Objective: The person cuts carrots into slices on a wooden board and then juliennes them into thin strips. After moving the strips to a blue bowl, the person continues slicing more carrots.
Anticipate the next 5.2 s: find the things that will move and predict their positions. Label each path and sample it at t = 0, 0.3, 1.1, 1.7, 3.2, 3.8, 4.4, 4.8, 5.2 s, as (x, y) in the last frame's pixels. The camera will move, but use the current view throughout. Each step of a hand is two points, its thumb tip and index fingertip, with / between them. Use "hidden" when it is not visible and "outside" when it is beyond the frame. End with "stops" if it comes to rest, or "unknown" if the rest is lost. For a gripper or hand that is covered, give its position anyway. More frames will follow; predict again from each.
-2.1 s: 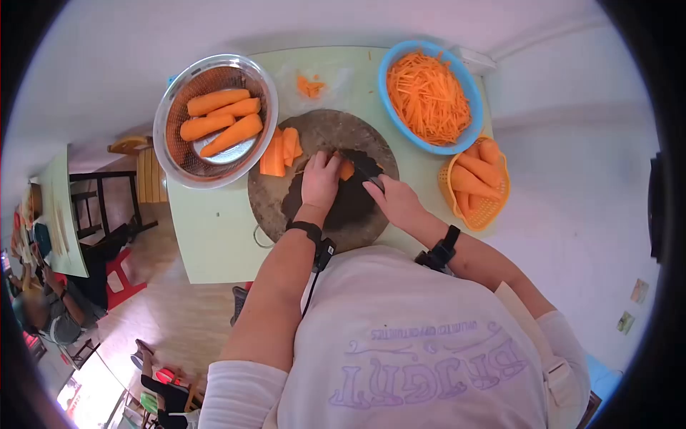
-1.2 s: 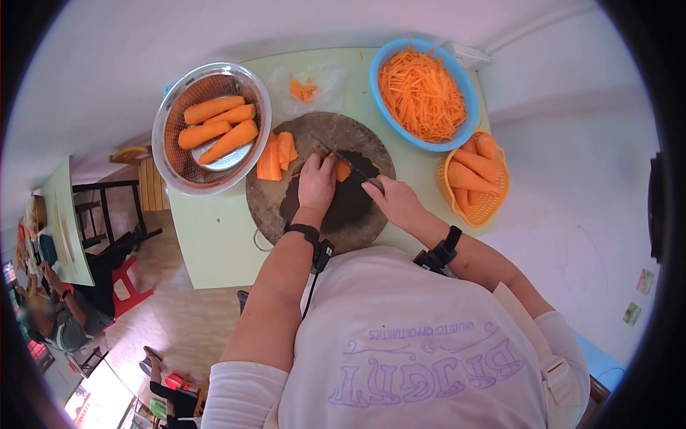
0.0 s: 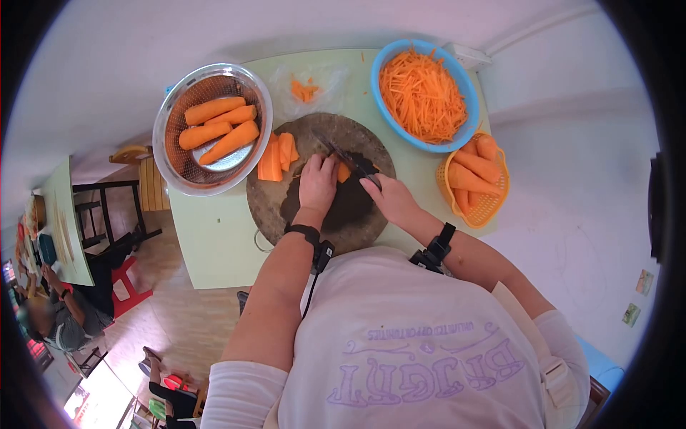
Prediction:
dark-bladed kitchen cleaver: (344, 158) (344, 158) (347, 162) (362, 158) hidden (348, 153) (345, 159) (342, 154) (345, 160)
right hand: (363, 182)/(375, 189) (363, 181)/(374, 188) (367, 185)/(377, 190) (376, 180)/(389, 187) unknown

